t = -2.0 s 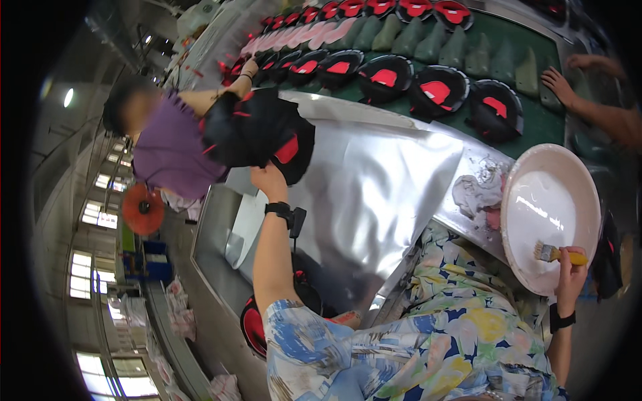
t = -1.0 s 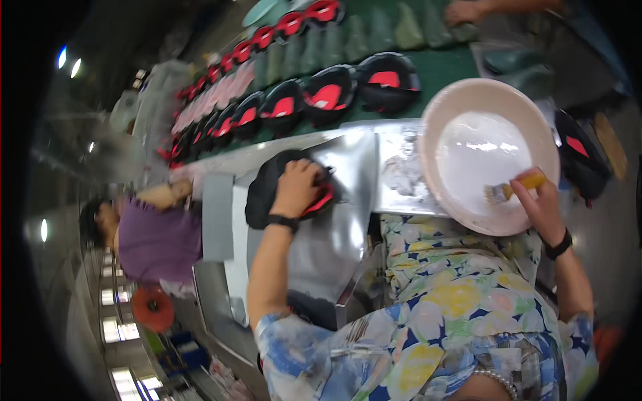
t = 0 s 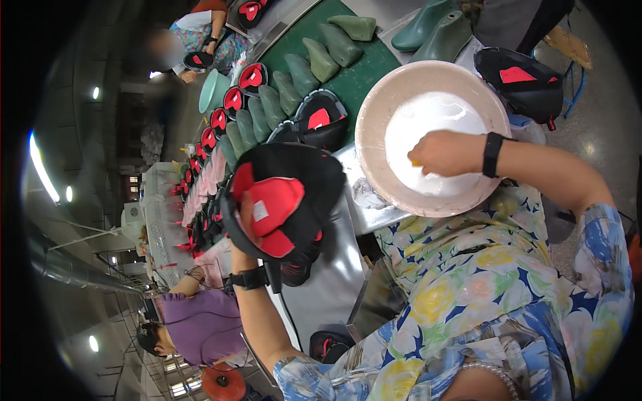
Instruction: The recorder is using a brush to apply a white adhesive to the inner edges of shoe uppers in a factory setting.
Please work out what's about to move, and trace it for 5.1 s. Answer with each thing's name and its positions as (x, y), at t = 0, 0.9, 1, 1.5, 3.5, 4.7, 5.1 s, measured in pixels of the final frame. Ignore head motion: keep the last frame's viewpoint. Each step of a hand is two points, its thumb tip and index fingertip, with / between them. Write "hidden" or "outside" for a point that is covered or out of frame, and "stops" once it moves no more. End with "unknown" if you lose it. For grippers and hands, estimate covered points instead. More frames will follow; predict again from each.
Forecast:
yellow-handled glue brush: (416, 160) (409, 92) (406, 100) (411, 119) (459, 114) (433, 122) (426, 157)
black shoe upper with red lining: (283, 203) (347, 137) (347, 134) (325, 145) (298, 142) (320, 119) (320, 119)
black shoe upper with red lining: hidden hidden hidden hidden hidden (279, 237) (292, 217)
left hand: (244, 208)/(237, 191) (292, 158)/(277, 144) (298, 157)/(275, 144) (297, 162)/(277, 150) (284, 171)/(277, 161) (267, 226)/(263, 214) (265, 218)/(257, 198)
right hand: (422, 172)/(420, 161) (396, 88)/(415, 94) (396, 96)/(413, 102) (400, 124)/(410, 114) (458, 114)/(463, 106) (435, 126)/(442, 119) (432, 170)/(432, 159)

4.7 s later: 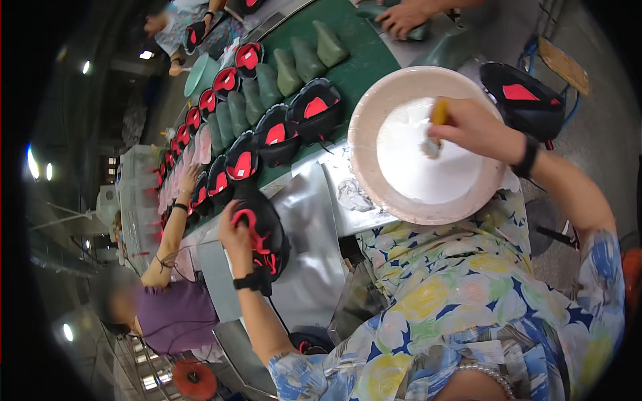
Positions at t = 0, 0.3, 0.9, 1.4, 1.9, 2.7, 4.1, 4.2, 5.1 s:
yellow-handled glue brush: (435, 127) (423, 163) (436, 80) (421, 128) (428, 129) (417, 114) (429, 191) (437, 173) (484, 138)
black shoe upper with red lining: (257, 229) (277, 212) (344, 157) (334, 125) (377, 195) (378, 196) (318, 144) (320, 145) (322, 103)
left hand: (246, 215)/(242, 203) (246, 208)/(239, 186) (290, 162)/(295, 137) (316, 140)/(317, 118) (308, 168)/(306, 146) (309, 184)/(307, 161) (292, 174)/(289, 157) (295, 175)/(292, 158) (313, 117)/(311, 110)
right hand: (438, 133)/(445, 126) (427, 176)/(428, 165) (423, 86)/(438, 78) (414, 119)/(422, 121) (428, 150)/(429, 132) (414, 119)/(421, 115) (429, 200)/(433, 185) (431, 182)/(436, 170) (479, 137)/(488, 133)

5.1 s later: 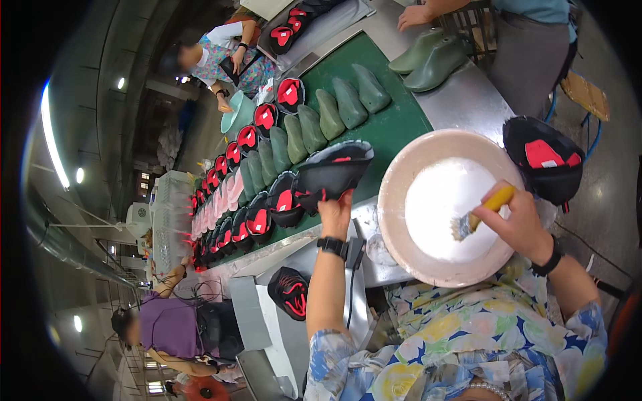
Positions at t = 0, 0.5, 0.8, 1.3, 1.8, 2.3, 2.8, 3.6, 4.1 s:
yellow-handled glue brush: (483, 212) (495, 206) (493, 202) (436, 187) (443, 176) (444, 163) (436, 203) (406, 217) (441, 192)
black shoe upper with red lining: (290, 293) (290, 293) (296, 293) (255, 272) (351, 264) (376, 226) (382, 215) (404, 268) (408, 264)
left hand: (329, 180)/(328, 172) (319, 220)/(308, 203) (303, 291)/(291, 277) (237, 280)/(237, 265) (316, 251)/(321, 223) (326, 212)/(327, 203) (331, 215)/(305, 198) (375, 236)/(380, 222) (377, 231)/(379, 220)
right hand: (477, 212)/(488, 205) (496, 199)/(498, 197) (492, 196)/(495, 194) (433, 194)/(441, 187) (443, 188)/(445, 177) (433, 166)/(451, 157) (430, 194)/(436, 195) (404, 235)/(408, 219) (438, 208)/(443, 193)

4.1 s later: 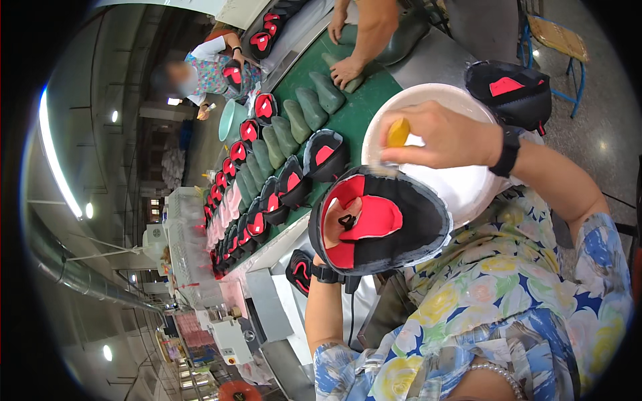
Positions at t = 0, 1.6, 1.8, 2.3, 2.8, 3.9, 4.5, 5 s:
yellow-handled glue brush: (392, 145) (483, 149) (477, 150) (433, 131) (438, 130) (425, 152) (391, 202) (418, 126)
black shoe upper with red lining: (379, 221) (346, 129) stops
black shoe upper with red lining: (300, 272) (300, 272) (300, 272) (324, 268) (320, 224) (356, 156) (424, 225) (411, 195)
left hand: (357, 200)/(359, 190) (332, 177)/(326, 157) (301, 262)/(280, 249) (322, 265)/(318, 256) (281, 228)/(279, 210) (346, 177)/(344, 160) (369, 199)/(366, 181) (353, 195)/(352, 178)
right hand: (391, 160)/(396, 146) (486, 146)/(485, 142) (478, 144)/(478, 142) (426, 134)/(435, 130) (437, 141)/(438, 131) (415, 147)/(424, 150) (405, 218)/(400, 208) (414, 132)/(420, 126)

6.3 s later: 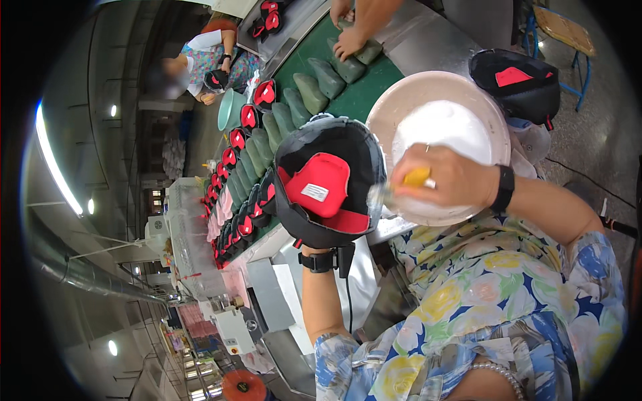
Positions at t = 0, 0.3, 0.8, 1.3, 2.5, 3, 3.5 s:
yellow-handled glue brush: (401, 185) (399, 188) (469, 147) (482, 145) (485, 133) (470, 151) (478, 140)
black shoe upper with red lining: (329, 181) (335, 182) (324, 134) (332, 139) stops
left hand: (306, 202)/(310, 187) (307, 201)/(312, 187) (319, 155)/(321, 145) (339, 173)/(326, 164) (363, 332)/(324, 316) (334, 329)/(314, 317) (342, 337)/(331, 317)
right hand: (402, 192)/(404, 178) (402, 188)/(404, 175) (469, 146)/(473, 140) (485, 140)/(483, 140) (487, 127)/(485, 124) (471, 148)/(473, 144) (478, 134)/(479, 131)

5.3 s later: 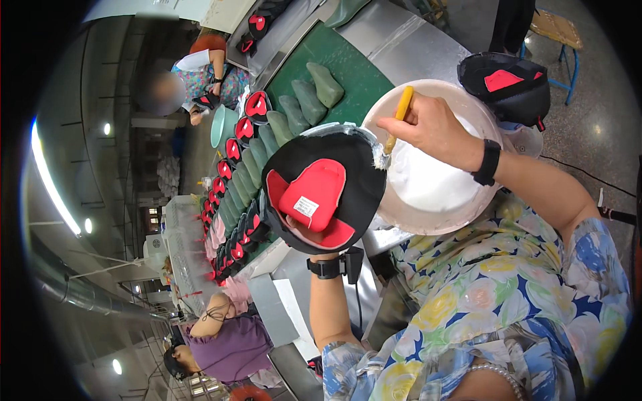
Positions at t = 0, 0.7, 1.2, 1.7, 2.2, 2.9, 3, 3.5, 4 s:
yellow-handled glue brush: (395, 125) (385, 171) (348, 234) (402, 159) (411, 141) (466, 158) (470, 157) (476, 153) (473, 148)
right hand: (382, 128)/(401, 123) (374, 171)/(385, 161) (357, 244)/(350, 229) (391, 165)/(399, 151) (405, 147)/(412, 137) (467, 157)/(470, 152) (470, 156)/(473, 151) (478, 146)/(478, 143) (475, 139)/(471, 137)

